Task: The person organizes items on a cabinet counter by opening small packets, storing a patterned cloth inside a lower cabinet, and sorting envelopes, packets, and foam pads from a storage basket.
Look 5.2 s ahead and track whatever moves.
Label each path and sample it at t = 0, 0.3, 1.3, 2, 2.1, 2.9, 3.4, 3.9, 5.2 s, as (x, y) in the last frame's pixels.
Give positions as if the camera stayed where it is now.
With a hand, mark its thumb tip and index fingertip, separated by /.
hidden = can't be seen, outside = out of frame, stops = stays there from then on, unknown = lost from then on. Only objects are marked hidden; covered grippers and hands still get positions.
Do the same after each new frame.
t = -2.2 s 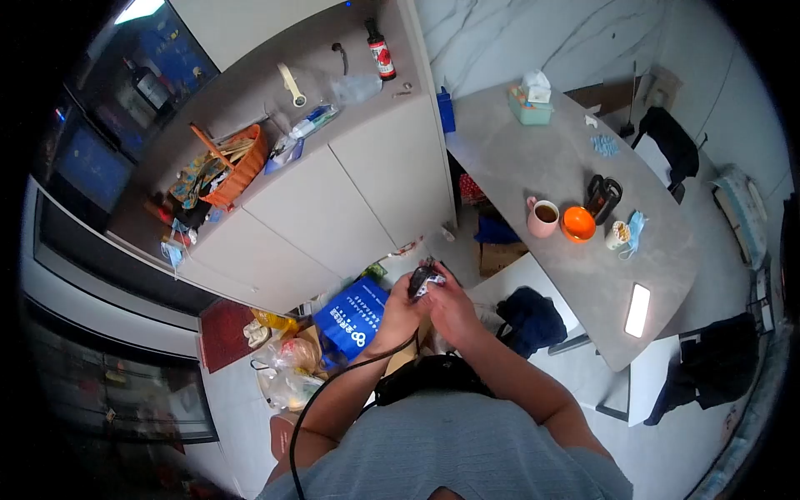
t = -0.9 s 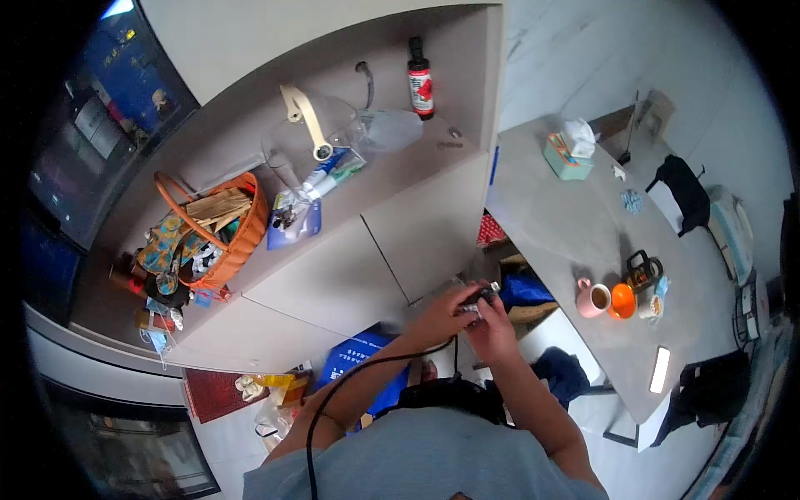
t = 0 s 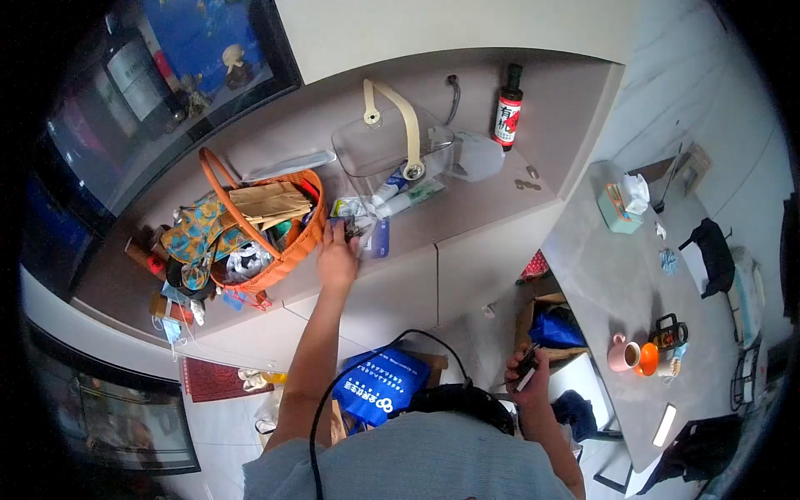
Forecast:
small dark items with a patterned pink packet: (526, 369) (529, 374) (548, 395) (551, 395) (542, 378) (494, 316) (382, 134) (388, 189) (410, 197)
small white packet: (359, 227) (361, 233) (367, 120) hidden hidden hidden hidden hidden hidden
left hand: (353, 239)/(337, 221) (358, 247)/(346, 232) (359, 131)/(354, 118) (397, 170)/(396, 162) (466, 281)/(466, 260) (495, 332)/(496, 298) (378, 141)/(377, 119) (400, 193)/(398, 185) (439, 266)/(442, 261)
right hand: (538, 349)/(524, 347) (541, 352)/(528, 351) (562, 375)/(551, 375) (566, 371)/(555, 372) (558, 356)/(544, 359) (518, 334)/(497, 323) (573, 390)/(562, 379) (577, 402)/(568, 392) (467, 153)/(474, 135)

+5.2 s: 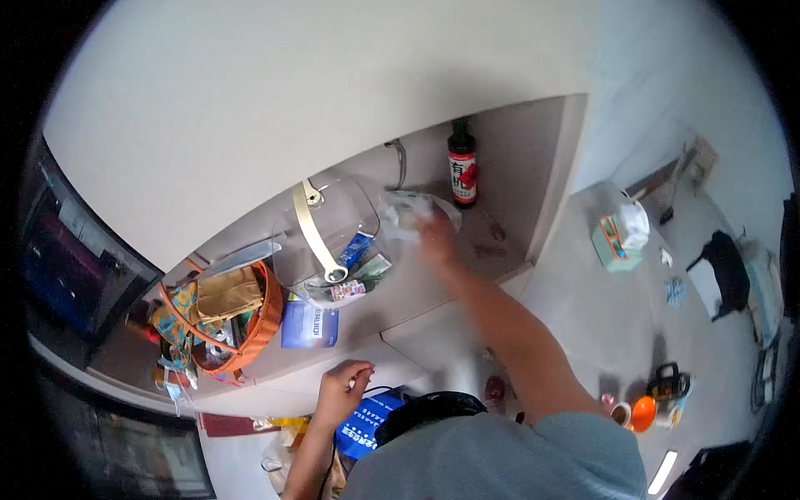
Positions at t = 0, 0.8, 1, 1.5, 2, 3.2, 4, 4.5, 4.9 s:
translucent white plastic bag: (412, 215) (441, 294) (434, 325) (443, 377) (442, 357) (406, 301) (345, 243) stops
left hand: (366, 371)/(369, 366) (393, 286)/(398, 278) (403, 309)/(409, 306) (437, 360)/(449, 336) (435, 359)/(427, 348) (364, 307)/(365, 304) (365, 353)/(368, 348) (398, 331)/(403, 325) (406, 330)/(408, 324)
right hand: (415, 225)/(423, 201) (483, 256)/(472, 244) (480, 275)/(458, 267) (421, 380)/(412, 366) (432, 332)/(425, 342) (447, 252)/(439, 260) (471, 287)/(464, 277) (534, 248)/(558, 230) (537, 241)/(558, 226)

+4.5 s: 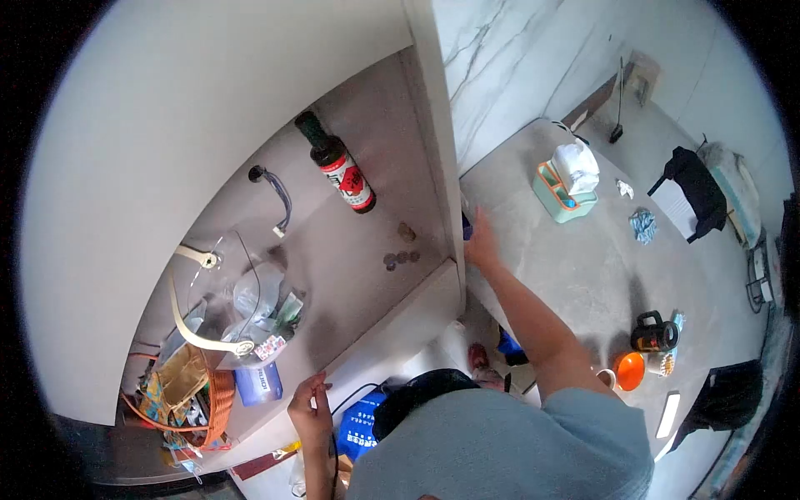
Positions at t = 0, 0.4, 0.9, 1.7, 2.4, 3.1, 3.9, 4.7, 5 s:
blue and white open carton: (466, 225) (469, 211) (532, 231) (324, 315) (226, 290) (217, 292) (217, 292) (290, 248) (298, 250)
clear plastic basket with cream handle: (238, 304) (238, 304) (238, 304) (238, 304) (238, 304) (232, 315) (297, 263) stops
small clear and silver sachet: hidden hidden hidden hidden hidden hidden hidden (301, 313) (285, 322)
left hand: (319, 385)/(321, 377) (326, 382)/(326, 376) (301, 376)/(302, 369) (276, 431)/(274, 424) (272, 436)/(269, 431) (257, 374)/(229, 365) (304, 349)/(271, 330) (302, 326)/(292, 311) (282, 337)/(274, 327)
right hand: (458, 232)/(482, 203) (459, 223)/(482, 197) (554, 243)/(554, 240) (405, 270)/(369, 257) (236, 254)/(241, 235) (237, 298)/(255, 278) (361, 245)/(360, 230) (359, 213)/(368, 186) (371, 211)/(369, 200)

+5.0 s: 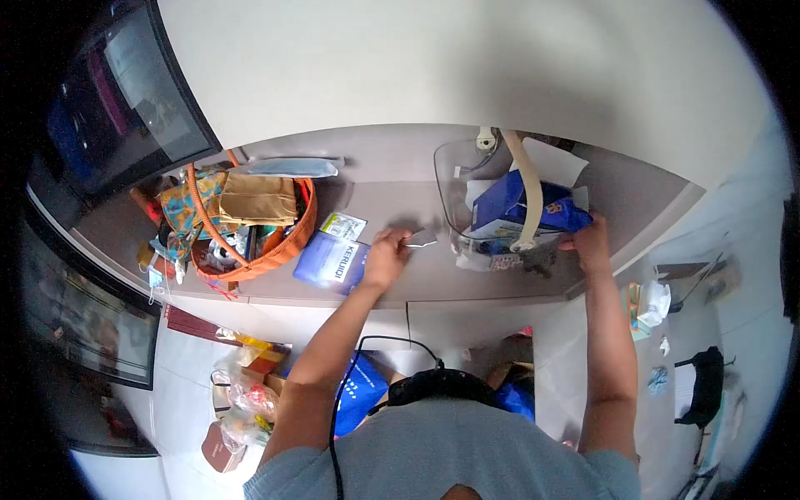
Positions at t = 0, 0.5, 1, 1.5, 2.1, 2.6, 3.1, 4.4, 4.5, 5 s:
small clear and silver sachet: (421, 240) (405, 248) (449, 308) (459, 336) (455, 348) (454, 343) (454, 348) (472, 293) (470, 268) (481, 203)
left hand: (405, 249)/(407, 236) (396, 265)/(394, 247) (450, 318)/(446, 302) (453, 326)/(457, 311) (449, 332)/(452, 323) (449, 332)/(450, 325) (453, 332)/(456, 326) (461, 289)/(460, 285) (457, 265)/(457, 262) (468, 194)/(463, 190)
right hand: (568, 223)/(569, 216) (555, 221)/(553, 215) (457, 305)/(453, 299) (459, 327)/(453, 328) (459, 325)/(448, 337) (460, 330)/(450, 334) (464, 324)/(452, 333) (499, 331)/(496, 318) (502, 338)/(498, 327) (519, 365)/(514, 359)

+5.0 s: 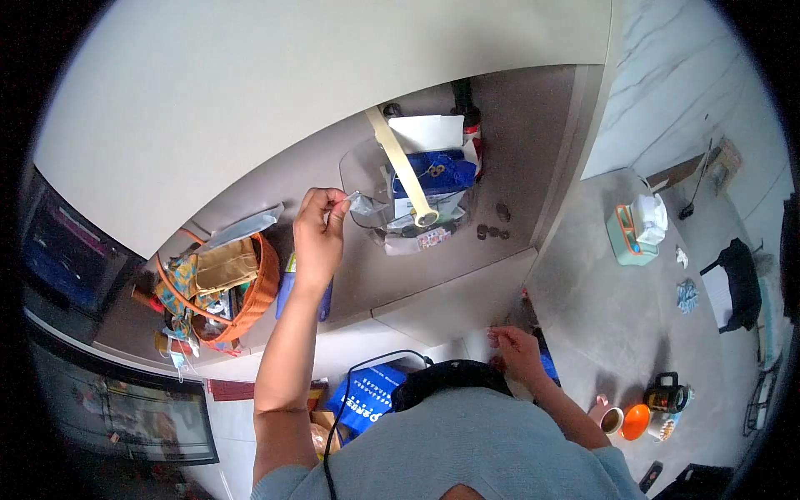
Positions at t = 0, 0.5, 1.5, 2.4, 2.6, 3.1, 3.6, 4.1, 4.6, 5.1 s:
small clear and silver sachet: (364, 204) (348, 219) (462, 335) (495, 340) (491, 337) (456, 334) (439, 324) (406, 318) (411, 308) (422, 301)
blue and white flat pouch: (305, 296) (305, 296) (308, 299) (321, 303) stops
clear empty zip bag: hidden hidden hidden (300, 231) (299, 234) (310, 280) (311, 292) (320, 298) stops
left hand: (346, 201)/(341, 200) (330, 216)/(325, 215) (338, 336)/(332, 314) (305, 243)/(298, 238) (280, 240)/(277, 234) (285, 274)/(275, 265) (287, 293)/(284, 287) (368, 315)/(363, 299) (401, 304)/(395, 297) (414, 302)/(410, 298)
right hand: (500, 338)/(493, 333) (494, 335)/(488, 327) (464, 335)/(453, 322) (494, 340)/(487, 327) (491, 340)/(485, 328) (456, 334)/(446, 319) (439, 325)/(429, 311) (406, 321)/(394, 303) (414, 309)/(409, 285) (427, 313)/(425, 302)

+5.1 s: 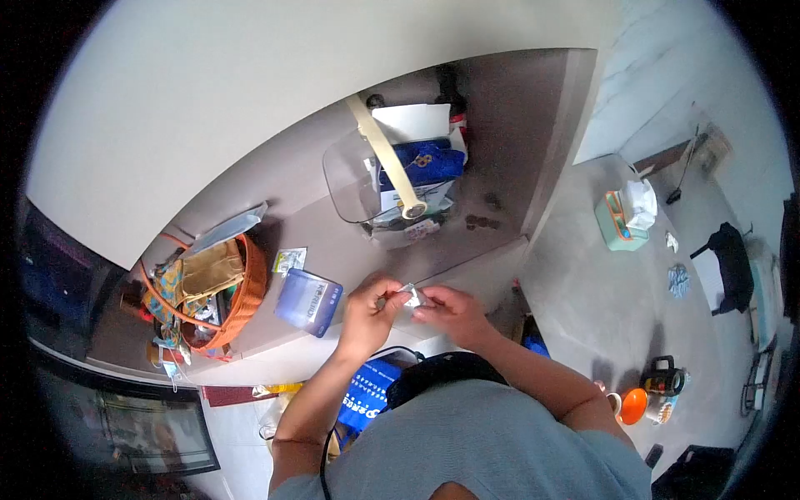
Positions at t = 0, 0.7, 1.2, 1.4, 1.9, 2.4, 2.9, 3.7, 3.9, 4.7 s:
small clear and silver sachet: (414, 296) (424, 303) (433, 303) (430, 306) (441, 323) (436, 328) (448, 334) (433, 335) (422, 354) (378, 397)
left hand: (406, 297)/(401, 293) (417, 298)/(411, 296) (425, 303)/(419, 293) (426, 305)/(420, 297) (438, 330)/(435, 322) (434, 332)/(430, 328) (438, 331)/(432, 329) (421, 331)/(420, 325) (412, 344)/(411, 338) (370, 392)/(372, 385)
right hand: (419, 308)/(416, 297) (430, 319)/(429, 310) (439, 318)/(435, 309) (444, 323)/(440, 311) (444, 331)/(450, 321) (446, 332)/(445, 327) (451, 327)/(452, 324) (443, 331)/(441, 325) (427, 347)/(428, 341) (385, 382)/(387, 383)

